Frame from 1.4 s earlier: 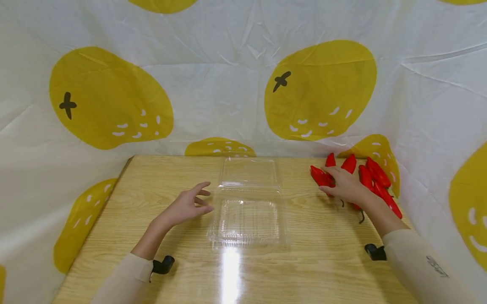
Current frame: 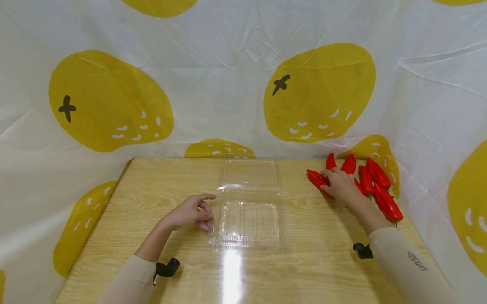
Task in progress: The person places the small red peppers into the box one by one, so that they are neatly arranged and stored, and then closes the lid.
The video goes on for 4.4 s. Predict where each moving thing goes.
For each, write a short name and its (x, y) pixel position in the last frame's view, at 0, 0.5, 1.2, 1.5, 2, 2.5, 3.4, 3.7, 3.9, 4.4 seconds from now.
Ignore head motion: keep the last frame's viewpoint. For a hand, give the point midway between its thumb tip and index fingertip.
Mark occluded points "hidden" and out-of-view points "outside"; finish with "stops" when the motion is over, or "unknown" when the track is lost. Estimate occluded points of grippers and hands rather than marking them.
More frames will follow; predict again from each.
red chili pepper: (320, 182) (317, 183) (314, 183) (313, 182) (314, 182) (313, 182) (314, 179) (314, 179) (310, 179) (300, 181)
right hand: (327, 181) (325, 183) (321, 184) (319, 183) (320, 183) (322, 185) (322, 181) (323, 182) (321, 182) (310, 182)

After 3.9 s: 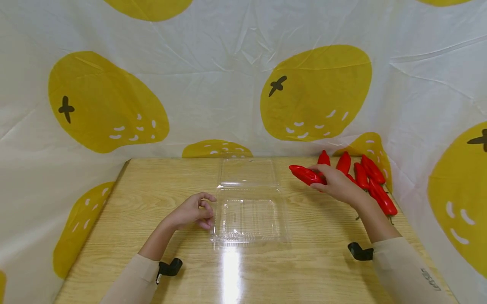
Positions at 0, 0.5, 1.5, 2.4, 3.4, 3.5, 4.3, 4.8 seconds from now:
red chili pepper: (306, 176) (296, 177) (263, 185) (251, 197) (244, 203) stops
right hand: (316, 178) (306, 179) (274, 187) (261, 199) (253, 206) (252, 205) (256, 205) (256, 203)

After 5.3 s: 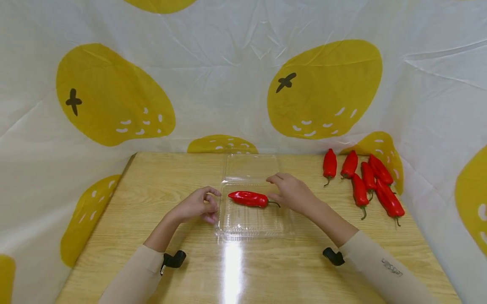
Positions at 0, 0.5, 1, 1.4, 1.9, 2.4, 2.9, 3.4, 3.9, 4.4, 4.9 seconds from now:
red chili pepper: (330, 164) (330, 164) (330, 164) (330, 164) (330, 164) (329, 163) (328, 164) (326, 163) (326, 162) (326, 155) (319, 157)
right hand: (273, 190) (301, 177) (330, 164) (336, 157) (334, 153) (334, 154) (336, 160) (333, 168) (334, 163) (334, 157) (329, 158)

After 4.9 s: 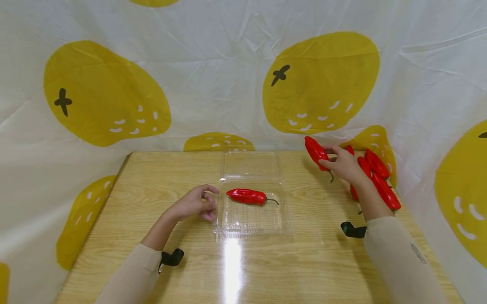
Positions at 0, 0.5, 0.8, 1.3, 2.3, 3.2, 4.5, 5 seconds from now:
red chili pepper: (317, 153) (305, 161) (297, 164) (282, 171) (256, 191) (248, 201) (245, 206) (243, 206)
right hand: (326, 154) (315, 163) (307, 167) (292, 173) (266, 193) (257, 202) (254, 207) (251, 207)

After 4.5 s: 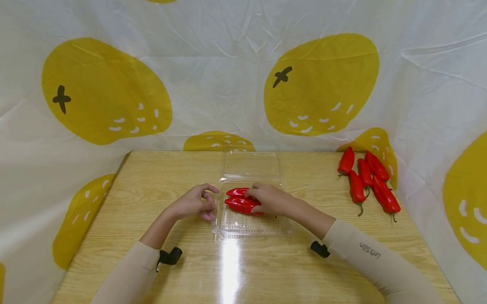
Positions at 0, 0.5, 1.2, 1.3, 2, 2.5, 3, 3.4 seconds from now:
right hand: (254, 207) (251, 208) (252, 204) (255, 201) (282, 181) (308, 169) (333, 158) (350, 151)

